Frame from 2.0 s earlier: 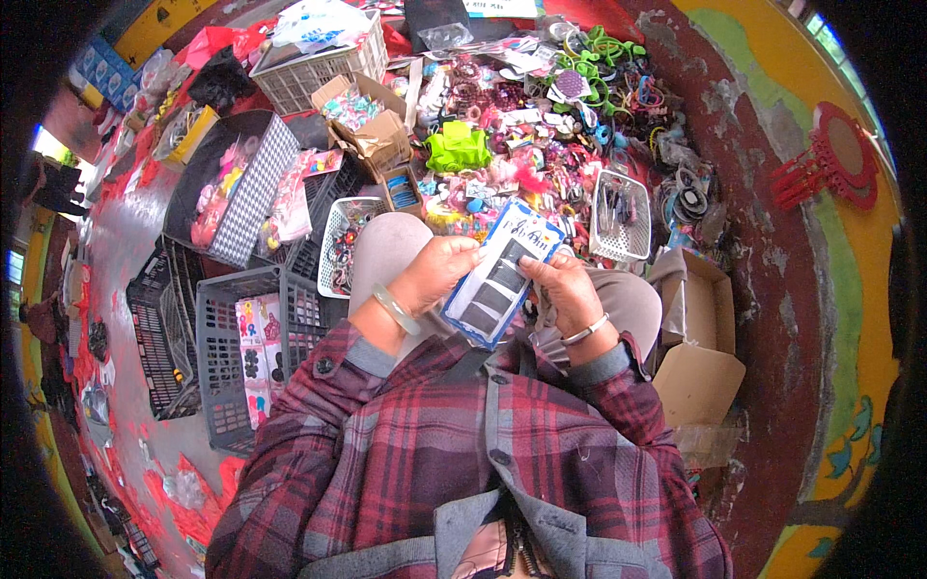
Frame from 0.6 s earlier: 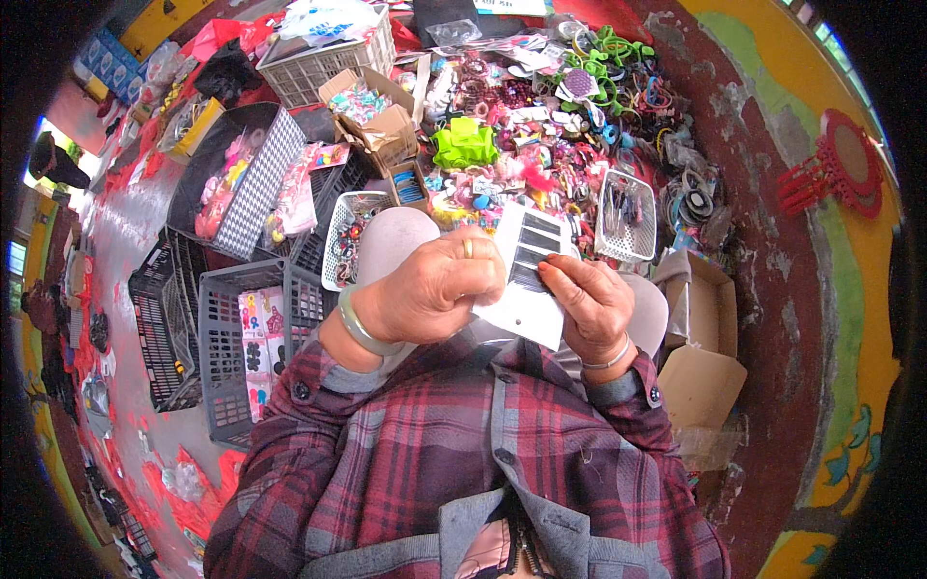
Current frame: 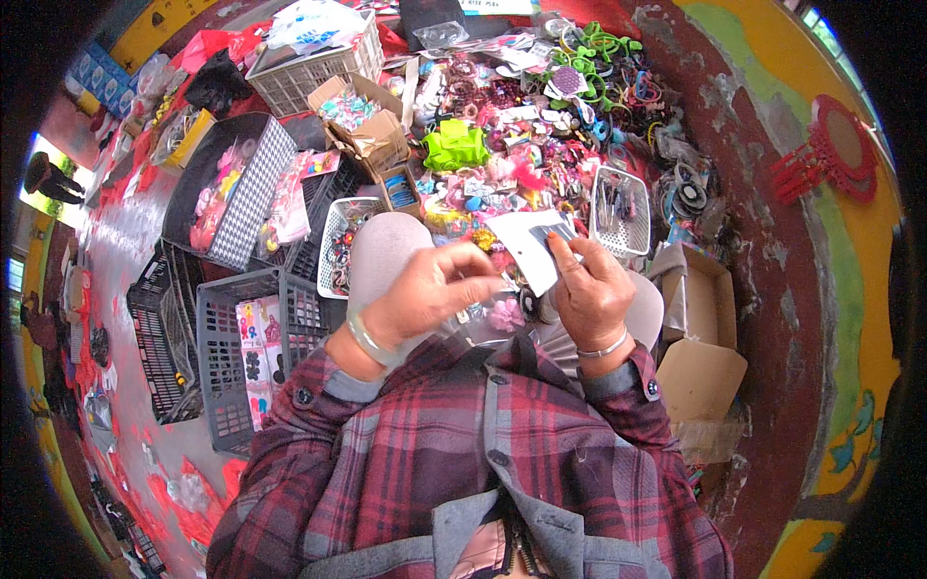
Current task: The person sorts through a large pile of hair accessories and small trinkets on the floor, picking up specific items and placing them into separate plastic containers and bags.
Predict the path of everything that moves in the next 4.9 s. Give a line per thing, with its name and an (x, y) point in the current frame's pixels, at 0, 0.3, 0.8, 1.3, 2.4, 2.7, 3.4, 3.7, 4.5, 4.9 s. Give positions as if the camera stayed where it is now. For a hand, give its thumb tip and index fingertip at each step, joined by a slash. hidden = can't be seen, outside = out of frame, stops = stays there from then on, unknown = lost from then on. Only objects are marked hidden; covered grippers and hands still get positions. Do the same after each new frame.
blue and white card of black bobby pins: (533, 246) (525, 246) (485, 241) (504, 284) (500, 281) (513, 268) (503, 260) (505, 254) (522, 304) (521, 309)
left hand: (493, 286)/(493, 281) (517, 294)/(530, 294) (471, 254)/(483, 251) (480, 252)/(487, 257) (483, 265)/(487, 260) (480, 276)/(493, 266) (483, 290)/(502, 275) (483, 287)/(499, 270) (516, 302)/(526, 284) (518, 301)/(516, 296)
right hand: (566, 260)/(556, 239) (555, 266)/(546, 241) (520, 279)/(530, 245) (532, 252)/(529, 262) (539, 263)/(539, 248) (546, 273)/(544, 261) (537, 286)/(528, 270) (546, 277)/(552, 253) (536, 289)/(546, 275) (532, 290)/(541, 277)

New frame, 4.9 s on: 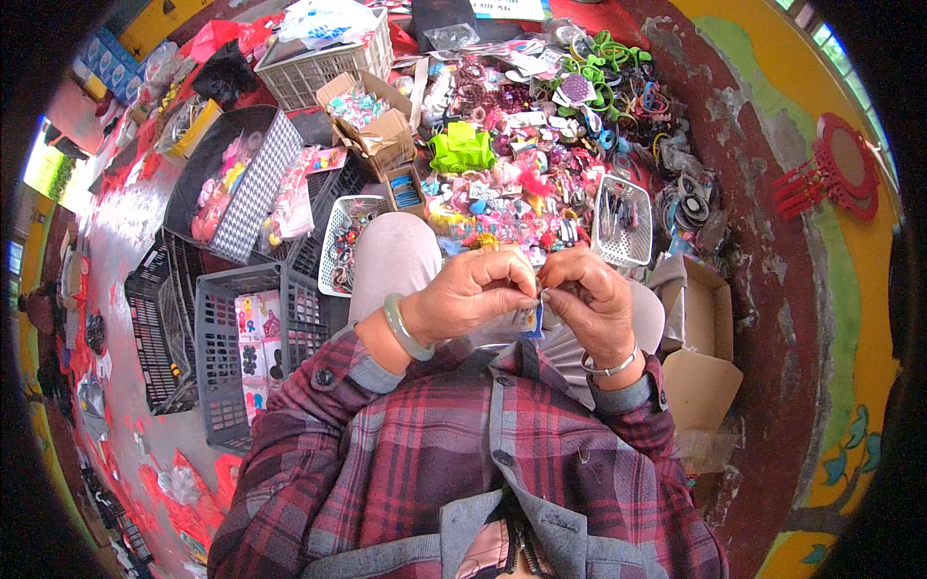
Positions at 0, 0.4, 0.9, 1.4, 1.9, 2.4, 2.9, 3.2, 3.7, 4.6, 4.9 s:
blue and white card of black bobby pins: (530, 314) (529, 290) (552, 273) (536, 257) (517, 242) (526, 255) (510, 278) (512, 289) (497, 291) (512, 277) (523, 270)
left hand: (527, 306)/(526, 301) (507, 302)/(501, 297) (493, 313)/(501, 317) (522, 270)/(541, 267) (498, 265)/(513, 259) (512, 285)/(523, 258) (510, 273)/(520, 249) (504, 275)/(507, 263) (499, 261)/(495, 275) (510, 269)/(510, 256) (515, 279)/(514, 265)
right hand: (541, 296)/(552, 284) (561, 284)/(569, 277) (589, 282)/(598, 270) (556, 279)/(560, 270) (519, 292)/(529, 268) (530, 282)/(536, 285) (531, 273)/(536, 273) (536, 264)/(541, 254) (501, 290)/(516, 266) (517, 272)/(523, 277) (525, 277)/(532, 279)

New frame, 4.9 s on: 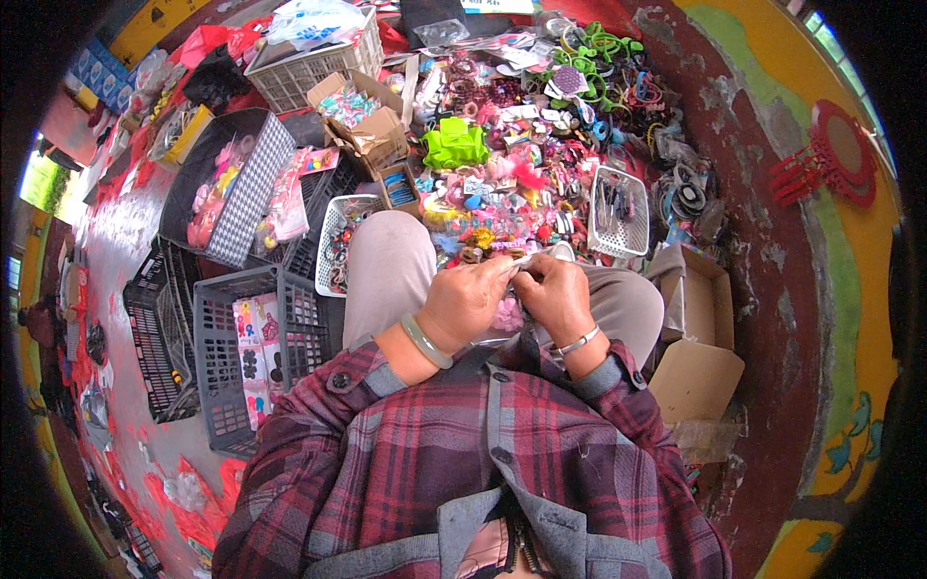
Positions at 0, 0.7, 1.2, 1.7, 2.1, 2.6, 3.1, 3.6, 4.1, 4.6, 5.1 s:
blue and white card of black bobby pins: (519, 265) (528, 261) (504, 266) (486, 221) (473, 226) (508, 237) (493, 238) (469, 247) (485, 242) (507, 245) (530, 237)
left hand: (510, 274)/(509, 260) (491, 264)/(493, 252) (479, 269)/(469, 277) (456, 243)/(462, 255) (454, 247)/(447, 260) (487, 273)/(480, 275) (466, 255)/(465, 267) (445, 231)/(464, 228) (465, 244)/(474, 252) (483, 255)/(489, 245) (485, 267)/(485, 231)
right hand: (520, 272)/(528, 274) (543, 273)/(544, 274) (540, 280)/(539, 282) (540, 278)/(537, 294) (554, 247)/(562, 229) (511, 254)/(542, 214) (542, 259)/(536, 249) (542, 257)/(541, 241) (525, 269)/(522, 254) (533, 261)/(525, 261) (565, 244)/(550, 244)

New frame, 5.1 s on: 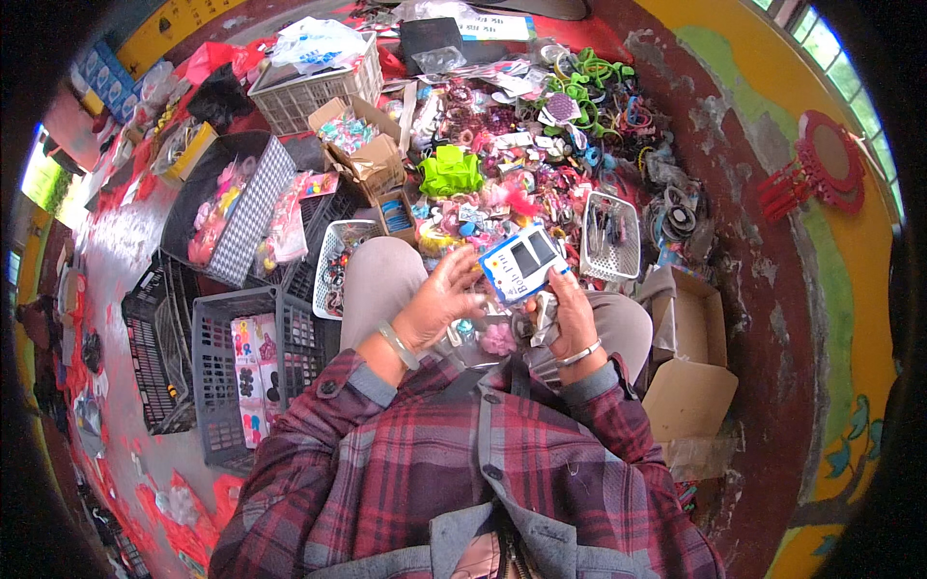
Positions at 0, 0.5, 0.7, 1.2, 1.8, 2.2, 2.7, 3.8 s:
blue and white card of black bobby pins: (521, 262) (512, 278) (543, 296) (589, 336) (529, 281) (482, 298) (492, 343) (496, 338)
left hand: (478, 291)/(479, 257) (476, 299)/(485, 256) (468, 301)/(486, 279) (438, 285)/(455, 262) (483, 273)/(503, 277) (478, 293)/(486, 289) (488, 337)/(486, 333) (493, 329)/(494, 318)
right hand: (555, 269)/(540, 269) (538, 281)/(527, 277) (564, 287)/(536, 282) (616, 343)/(605, 343) (550, 292)/(538, 291) (541, 294)/(540, 271) (516, 329)/(520, 329) (514, 325)/(512, 313)

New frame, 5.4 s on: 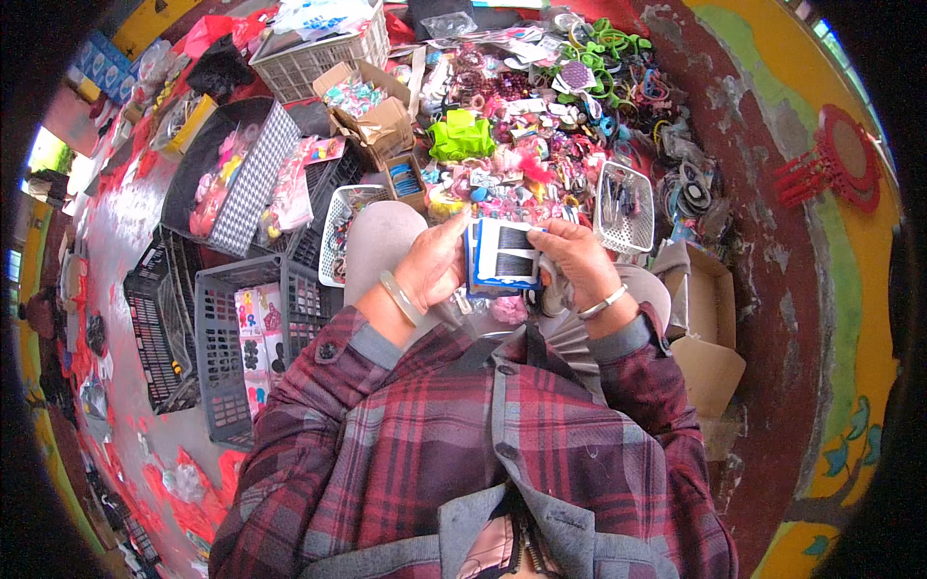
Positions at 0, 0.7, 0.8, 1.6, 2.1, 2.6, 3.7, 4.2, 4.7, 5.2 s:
blue and white card of black bobby pins: (503, 255) (478, 231) (479, 230) (500, 290) (501, 305) (500, 319) (446, 232) (500, 250) (530, 255) (561, 286)
left hand: (468, 210)/(497, 220) (466, 216)/(481, 204) (462, 213)/(476, 201) (500, 267)/(507, 264) (506, 287)/(510, 285) (501, 299)/(501, 303) (426, 204)/(432, 201) (478, 218)/(484, 222) (512, 252)/(520, 252) (527, 275)/(552, 267)
right hand: (534, 232)/(530, 239) (529, 237)/(523, 235) (525, 243)/(516, 242) (526, 278)/(523, 287) (528, 289)/(524, 288) (520, 298)/(513, 292) (566, 265)/(564, 269) (523, 257)/(514, 253) (558, 254)/(549, 256) (603, 285)/(594, 268)

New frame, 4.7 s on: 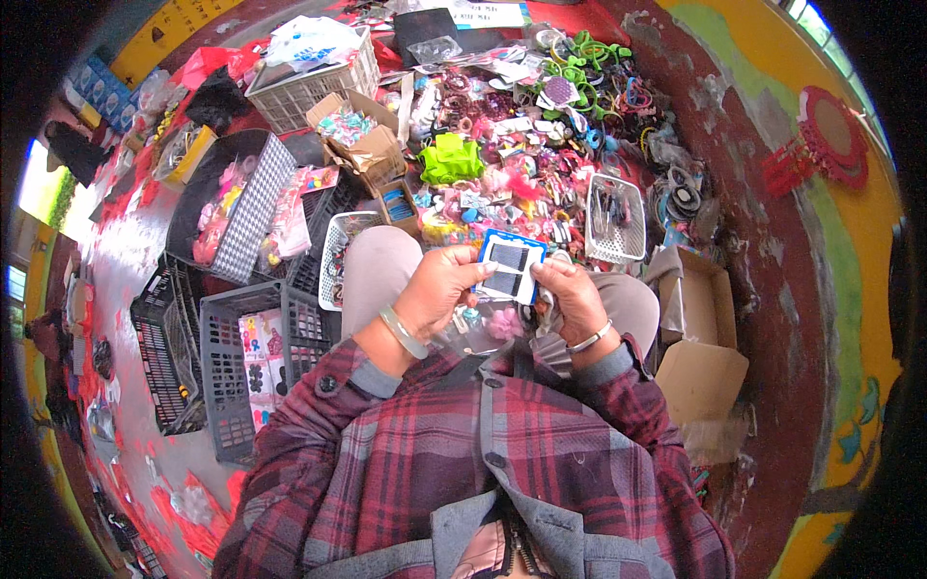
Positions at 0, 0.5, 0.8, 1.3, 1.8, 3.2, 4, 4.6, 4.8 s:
blue and white card of black bobby pins: (508, 268) (529, 292) (497, 236) (374, 181) (393, 194) stops
left hand: (490, 266)/(498, 265) (496, 284)/(516, 274) (456, 229)/(480, 215) (366, 183)/(367, 181) (384, 198)/(385, 194) (389, 194)/(391, 197) (382, 189)/(385, 191) stops
right hand: (536, 265)/(527, 267) (574, 290)/(560, 273) (532, 242)/(525, 217) (544, 241)/(539, 241) (529, 238)/(523, 242) (524, 236)/(522, 247) stops

